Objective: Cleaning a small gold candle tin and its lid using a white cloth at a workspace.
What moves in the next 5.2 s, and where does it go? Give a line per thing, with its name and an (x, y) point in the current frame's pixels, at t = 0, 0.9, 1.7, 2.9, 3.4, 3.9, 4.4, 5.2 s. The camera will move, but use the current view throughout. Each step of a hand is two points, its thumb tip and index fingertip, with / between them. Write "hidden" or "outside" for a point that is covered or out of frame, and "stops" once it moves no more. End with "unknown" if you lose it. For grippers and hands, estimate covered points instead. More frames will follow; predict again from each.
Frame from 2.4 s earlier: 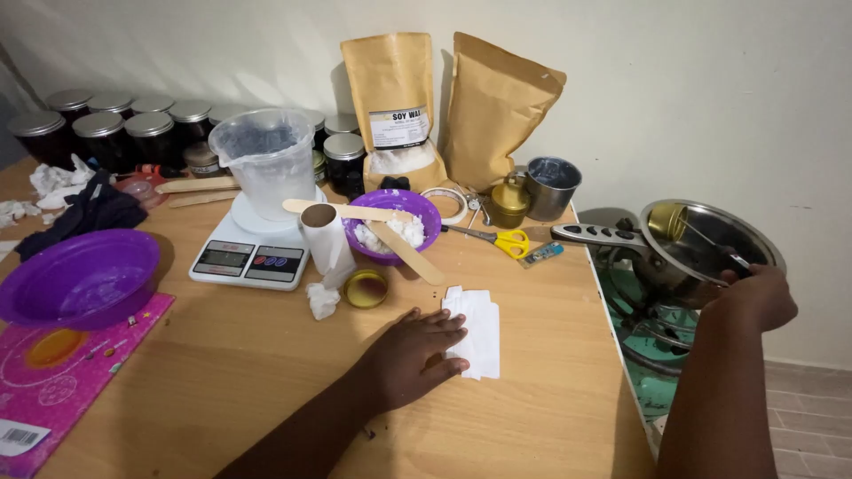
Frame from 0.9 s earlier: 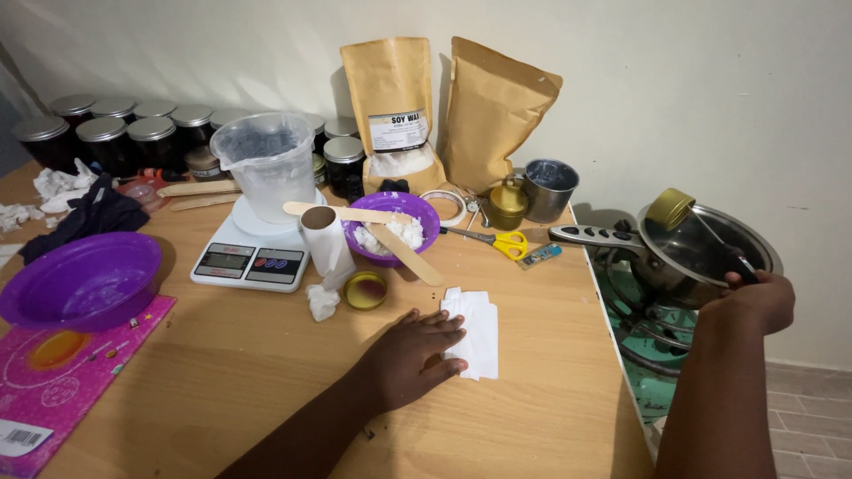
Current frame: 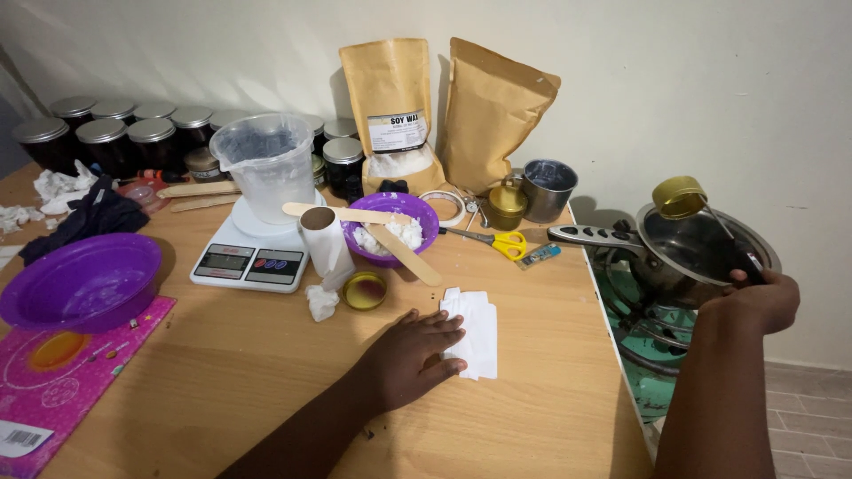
small gold candle tin: (679, 197) (669, 161) (502, 220) (511, 243) (478, 261) (402, 278) (388, 279) (396, 269)
black-handled metal rod tool: (741, 255) (746, 219) (533, 248) (540, 259) (497, 258) (412, 256) (474, 239) (267, 233)
crumpled white tissue: (322, 302) (322, 302) (322, 302) hidden (386, 263) hidden hidden hidden
left hand: (464, 366)/(465, 334) (453, 360)/(455, 333) (399, 304)/(402, 286) (313, 304)/(314, 295) (376, 269)/(382, 254) (340, 257)/(382, 252) (359, 263)/(381, 256) (373, 273)/(403, 264)
right hand: (758, 279)/(764, 278) (795, 236)/(781, 251) (613, 263)/(624, 268) (601, 270)/(607, 282) (574, 263)/(575, 274) (527, 260)/(524, 269) (578, 258)/(574, 253) (426, 304)/(416, 270)

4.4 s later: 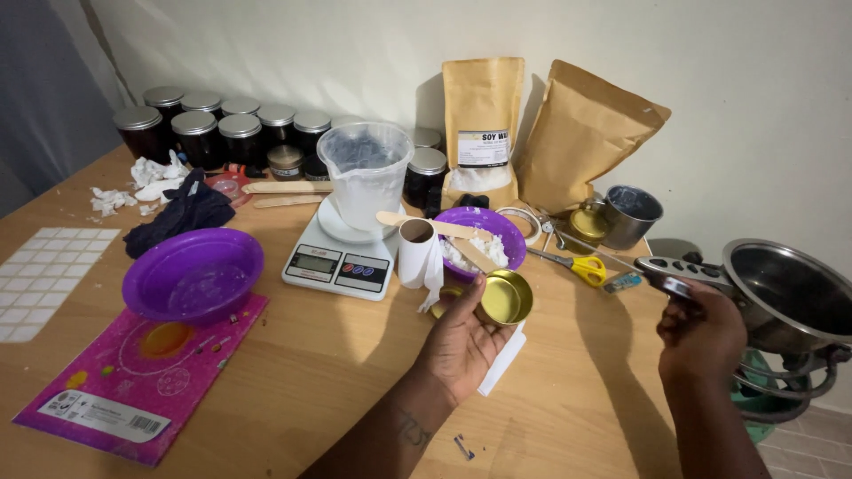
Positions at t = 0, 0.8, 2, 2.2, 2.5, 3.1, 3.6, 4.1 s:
small gold candle tin: (503, 298) (519, 290) (521, 298) (505, 285) (513, 293) (503, 288) (495, 294) (483, 282)
black-handled metal rod tool: (652, 278) (582, 294) stops
crumpled white tissue: hidden hidden (500, 333) (545, 296) (536, 336) (527, 319) (568, 308) (511, 338)
left hand: (481, 280)/(491, 273) (502, 293)/(520, 285) (506, 296)/(513, 288) (483, 285)/(486, 279) (493, 290)/(494, 276) (478, 283)/(488, 279) (479, 283)/(475, 277) (453, 274)/(468, 258)
right hand: (690, 293)/(684, 286) (538, 326)/(527, 291) (513, 336)/(519, 339) (565, 309)/(561, 307) (553, 312)/(555, 305) (527, 325)/(528, 318) (590, 298)/(581, 279) (527, 332)/(514, 309)

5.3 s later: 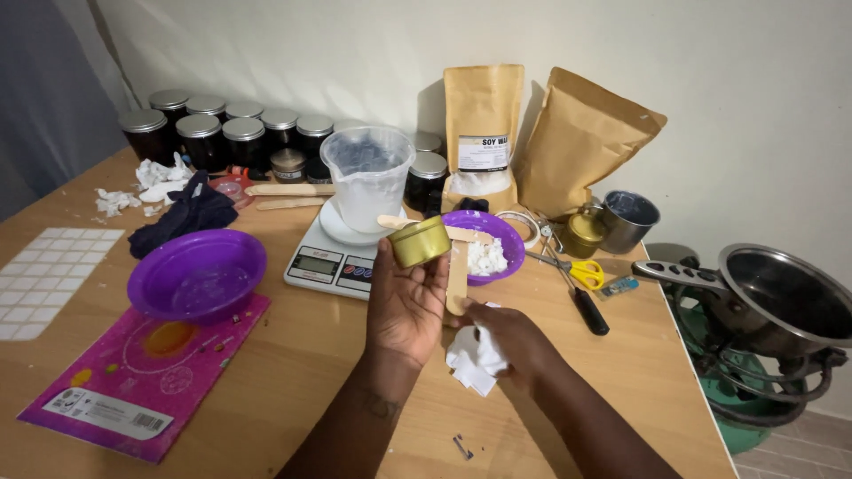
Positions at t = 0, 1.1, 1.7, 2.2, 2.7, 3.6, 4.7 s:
small gold candle tin: (419, 242) (427, 248) (481, 275) (489, 293) (484, 296) (506, 299) (504, 303)
crumpled white tissue: (475, 350) (499, 327) (563, 290) (519, 269) (514, 277) (533, 296) (523, 290)
wide wooden stirring stick: (457, 277) (490, 247) (482, 241) stops
left hand: (378, 239)/(403, 234) (384, 241)/(410, 235) (447, 270)/(465, 265) (472, 285)/(495, 285) (485, 289)/(490, 285) (480, 289)/(511, 286) (510, 302)/(509, 284)
right hand: (457, 297)/(451, 327) (493, 290)/(491, 303) (557, 289)/(564, 277) (486, 341)/(502, 285) (485, 341)/(498, 285) (487, 331)/(536, 273) (504, 325)/(530, 268)

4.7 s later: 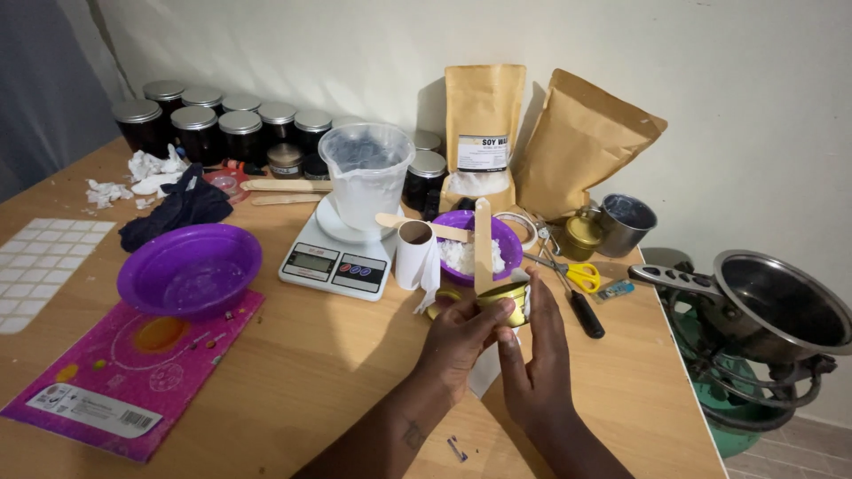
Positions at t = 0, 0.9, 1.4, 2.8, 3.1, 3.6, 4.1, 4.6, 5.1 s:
small gold candle tin: (505, 305) (519, 300) (511, 307) (482, 312) stops
crumpled white tissue: (524, 293) (543, 286) (529, 291) (529, 286) (489, 306) (474, 330) (469, 316) (474, 309) (492, 300)
left hand: (511, 304)/(510, 286) (497, 296)/(500, 299) (508, 301)/(511, 301) (456, 273)/(478, 286) (460, 275)/(473, 292) (464, 278)/(476, 304) (463, 278)/(469, 310) (462, 276)/(478, 295) (467, 278)/(476, 299)
right hand: (505, 328)/(532, 271) (512, 321)/(554, 269) (521, 324)/(530, 271) (537, 303)/(541, 280) (478, 335)/(478, 317) (478, 345)/(480, 337) (476, 349)/(467, 331) (482, 345)/(483, 330) (478, 344)/(471, 320)

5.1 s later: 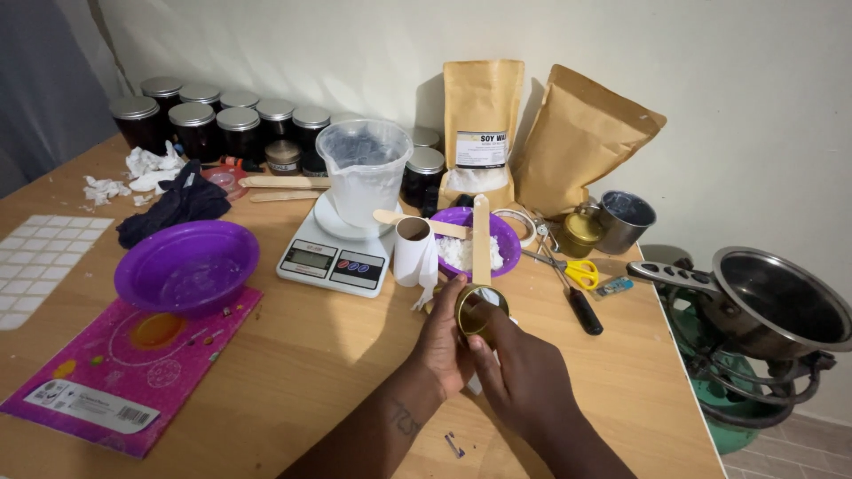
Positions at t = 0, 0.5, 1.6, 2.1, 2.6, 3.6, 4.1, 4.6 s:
small gold candle tin: (481, 313) (475, 309) (464, 309) (464, 309) (474, 313) (469, 311) (461, 308) (455, 303)
crumpled white tissue: (489, 297) (485, 297) (456, 331) (452, 324) (466, 302) (480, 294) (473, 301) (461, 353)
left hand: (464, 275)/(473, 296) (453, 272)/(473, 290) (445, 275)/(455, 295) (444, 275)/(457, 292) (452, 277)/(474, 300) (451, 275)/(458, 290) (437, 274)/(449, 279) (432, 274)/(446, 274)
right hand: (474, 340)/(468, 316) (459, 343)/(478, 315) (481, 374)/(461, 334) (475, 374)/(462, 319) (498, 376)/(475, 292) (501, 358)/(479, 308) (484, 373)/(468, 304) (460, 370)/(450, 333)

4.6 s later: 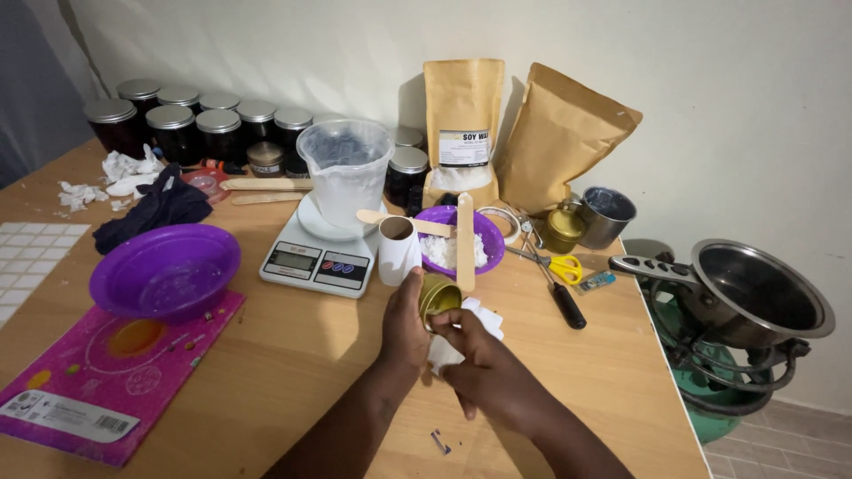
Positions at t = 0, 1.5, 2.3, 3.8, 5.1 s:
small gold candle tin: (439, 301) (446, 307) (439, 301) (452, 312) (457, 317)
crumpled white tissue: (443, 350) (475, 309) (450, 310) (438, 321) hidden
left hand: (415, 273)/(430, 272) (424, 275)/(442, 280) (413, 269)/(431, 278) (434, 277)/(447, 291) (439, 280)/(445, 293)
right hand: (442, 368)/(433, 331) (486, 310)/(494, 296) (465, 322)/(449, 305) (472, 350)/(447, 326) (471, 350)/(469, 320)

